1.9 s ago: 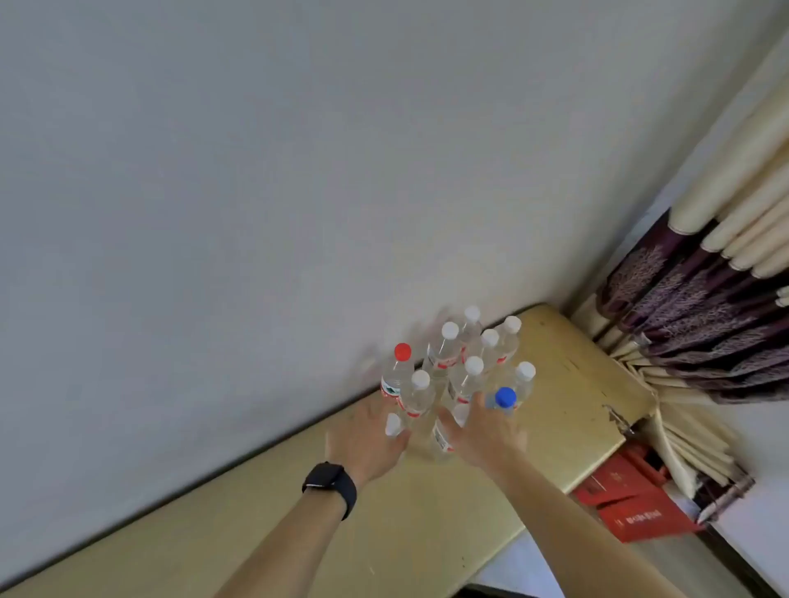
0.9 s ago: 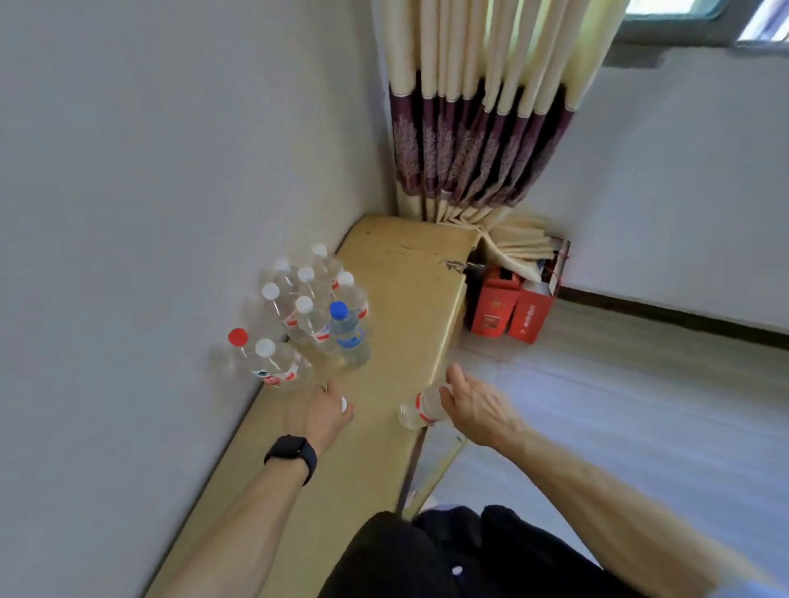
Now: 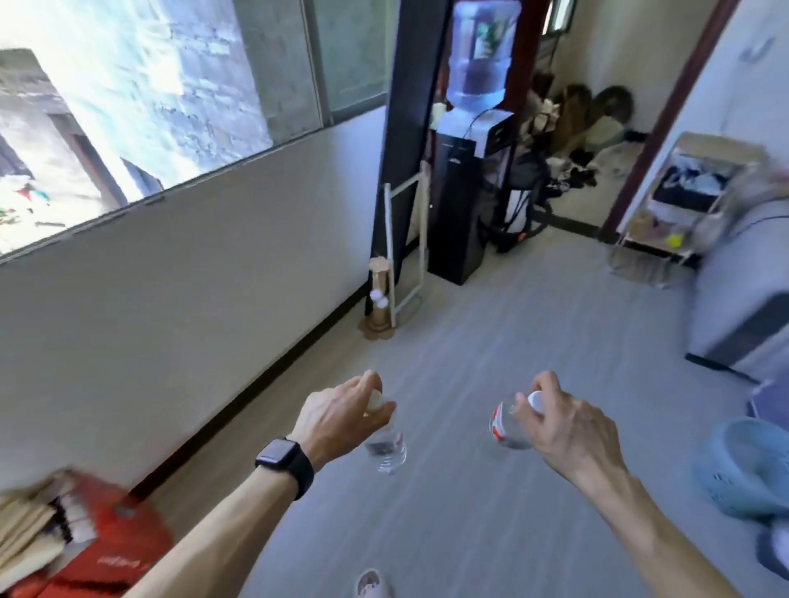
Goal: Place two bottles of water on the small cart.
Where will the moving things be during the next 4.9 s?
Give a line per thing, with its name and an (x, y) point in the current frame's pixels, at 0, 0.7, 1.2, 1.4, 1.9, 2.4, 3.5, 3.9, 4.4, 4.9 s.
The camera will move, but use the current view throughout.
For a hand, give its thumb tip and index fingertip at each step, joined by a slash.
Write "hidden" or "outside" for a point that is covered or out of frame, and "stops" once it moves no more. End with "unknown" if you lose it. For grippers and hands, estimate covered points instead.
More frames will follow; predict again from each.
clear water bottle with white cap and red-white label: (385, 438) (564, 221) (661, 160) (672, 149) (693, 106) (713, 97) (722, 106) (744, 104) stops
clear water bottle with white cap and red-white label: (513, 422) (686, 256) (781, 171) outside outside outside (767, 105) (763, 104) (759, 105) (756, 106)
left hand: (396, 399)/(375, 393) (589, 190)/(574, 188) (679, 126)/(664, 125) (689, 115)/(675, 116) (710, 80)/(701, 81) (726, 73)/(714, 75) (731, 94)/(721, 95) (749, 95)/(739, 97) (745, 100)/(750, 95) (748, 97)/(737, 98)
right hand: (519, 391)/(543, 396) (714, 219)/(739, 225) outside outside outside outside (770, 94)/(777, 98) (765, 97)/(770, 100) (761, 99)/(760, 101) (759, 99)/(760, 101)

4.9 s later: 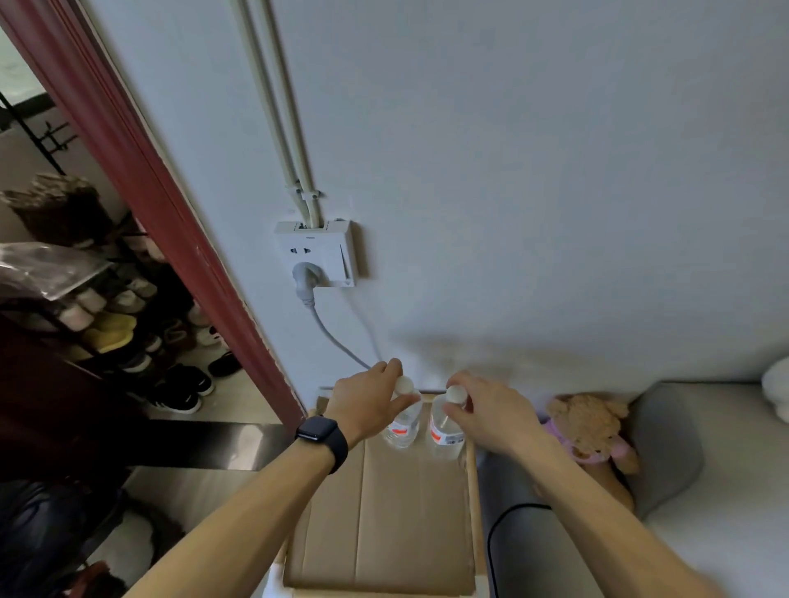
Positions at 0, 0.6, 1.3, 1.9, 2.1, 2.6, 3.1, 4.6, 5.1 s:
clear water bottle with white cap and red-white label: (402, 419) (391, 415) (396, 425) (404, 426) (419, 419) (418, 418) (420, 416) (422, 418) (410, 428)
left hand: (416, 390)/(393, 378) (409, 377)/(381, 368) (395, 381)/(408, 369) (422, 382)/(417, 370) (430, 382)/(427, 373) (429, 398)/(423, 379) (435, 400)/(428, 373) (417, 431)/(398, 383) outside/(293, 572)
right hand: (446, 398)/(451, 387) (447, 379)/(479, 385) (451, 385)/(478, 386) (454, 401)/(464, 388) (454, 398)/(466, 393) (448, 407)/(456, 383) (451, 407)/(455, 383) (463, 458)/(471, 402) (375, 578)/(366, 559)

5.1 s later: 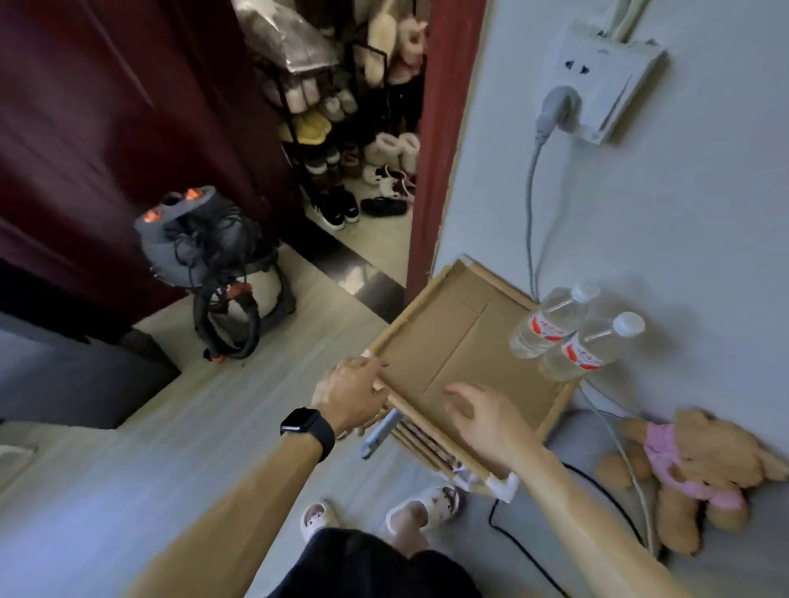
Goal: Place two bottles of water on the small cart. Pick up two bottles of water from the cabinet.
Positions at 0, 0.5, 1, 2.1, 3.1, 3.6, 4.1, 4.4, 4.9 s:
left hand: (385, 384)/(388, 360) outside unknown
right hand: (448, 405)/(445, 390) outside unknown

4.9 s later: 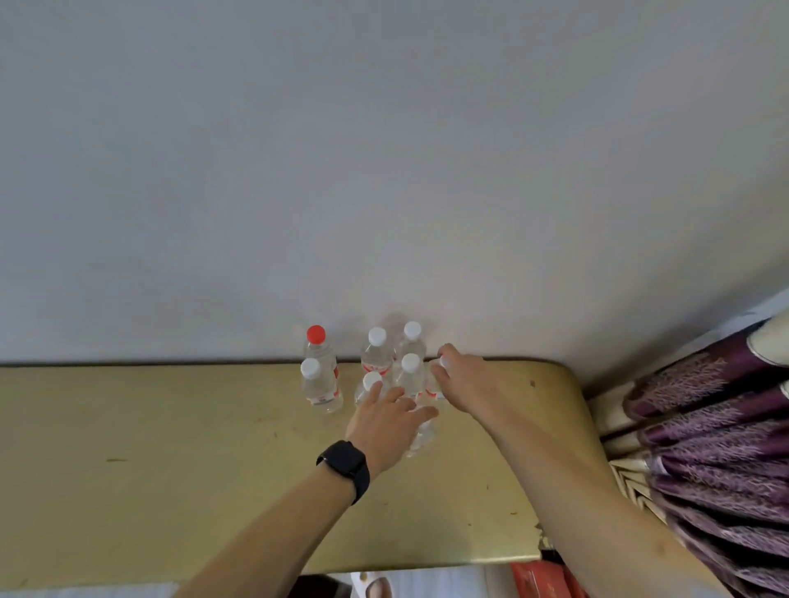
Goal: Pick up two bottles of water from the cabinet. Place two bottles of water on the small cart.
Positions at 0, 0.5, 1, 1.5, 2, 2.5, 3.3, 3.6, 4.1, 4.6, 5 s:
clear water bottle with white cap and red-white label: (417, 430) (423, 436) (437, 451) (438, 453) (449, 458) outside hidden hidden hidden hidden hidden
clear water bottle with white cap and red-white label: (435, 383) (491, 451) (489, 476) (487, 481) (534, 529) outside hidden hidden hidden hidden hidden
left hand: (409, 419)/(433, 399) (430, 425)/(437, 407) (470, 443)/(450, 426) (467, 444)/(446, 427) (481, 462)/(461, 441) outside unknown
right hand: (437, 364)/(444, 358) (513, 429)/(510, 423) (498, 463)/(510, 456) (503, 477)/(521, 461) (590, 528)/(602, 531) outside unknown

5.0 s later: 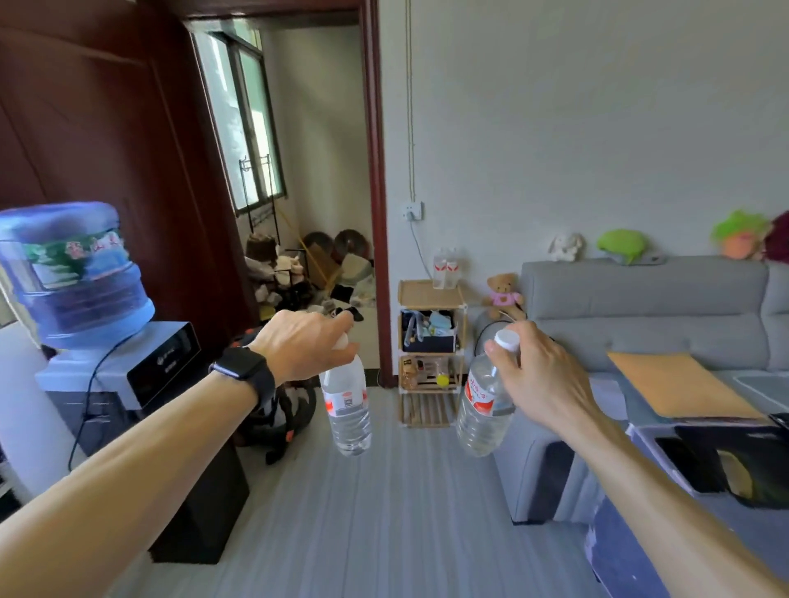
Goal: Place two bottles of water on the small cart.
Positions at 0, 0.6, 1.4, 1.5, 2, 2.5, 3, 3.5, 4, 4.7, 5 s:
clear water bottle with white cap and red-white label: (346, 399) (394, 313) (415, 272) (415, 270) (412, 266) (407, 269) (408, 271) (407, 269) (408, 271) (413, 267) (414, 268)
clear water bottle with white cap and red-white label: (487, 398) (482, 316) (477, 274) (474, 269) (452, 268) (430, 271) stops
left hand: (356, 337)/(339, 323) (403, 270)/(391, 266) (419, 247)/(409, 246) (418, 246)/(407, 246) (412, 243)/(405, 243) (410, 249)/(404, 249) (413, 252)/(406, 255) (412, 251)/(405, 253) (410, 255)/(408, 253) (415, 251)/(410, 250) (418, 252)/(414, 249)
right hand: (491, 341)/(505, 340) (482, 268)/(490, 270) (474, 244)/(478, 245) (471, 242)/(475, 243) (447, 242)/(451, 243) (428, 247)/(431, 250) stops

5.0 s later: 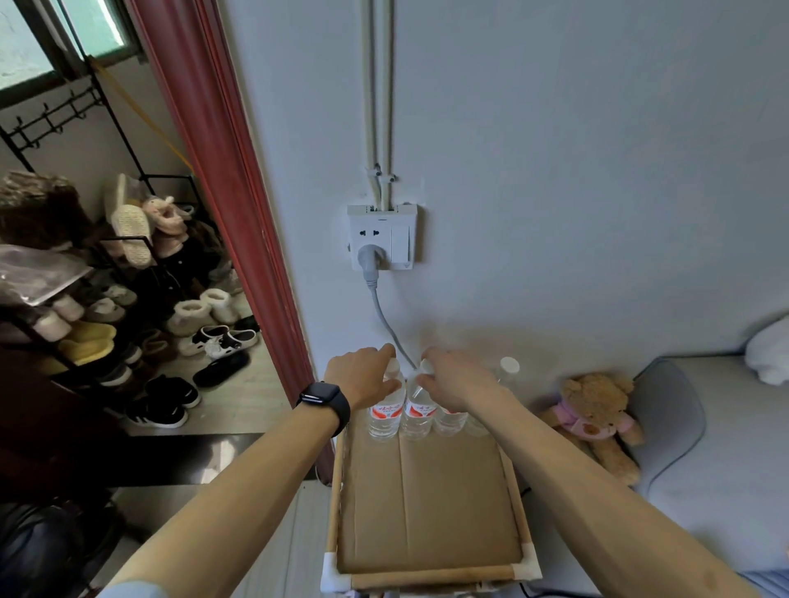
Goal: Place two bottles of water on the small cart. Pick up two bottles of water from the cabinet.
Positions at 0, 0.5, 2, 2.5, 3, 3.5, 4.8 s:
left hand: (399, 378)/(387, 355) (401, 378)/(393, 356) (398, 385)/(388, 360) (382, 458)/(353, 423) outside unknown
right hand: (421, 371)/(426, 357) (422, 368)/(426, 357) (428, 372)/(423, 347) (456, 432)/(443, 418) outside unknown

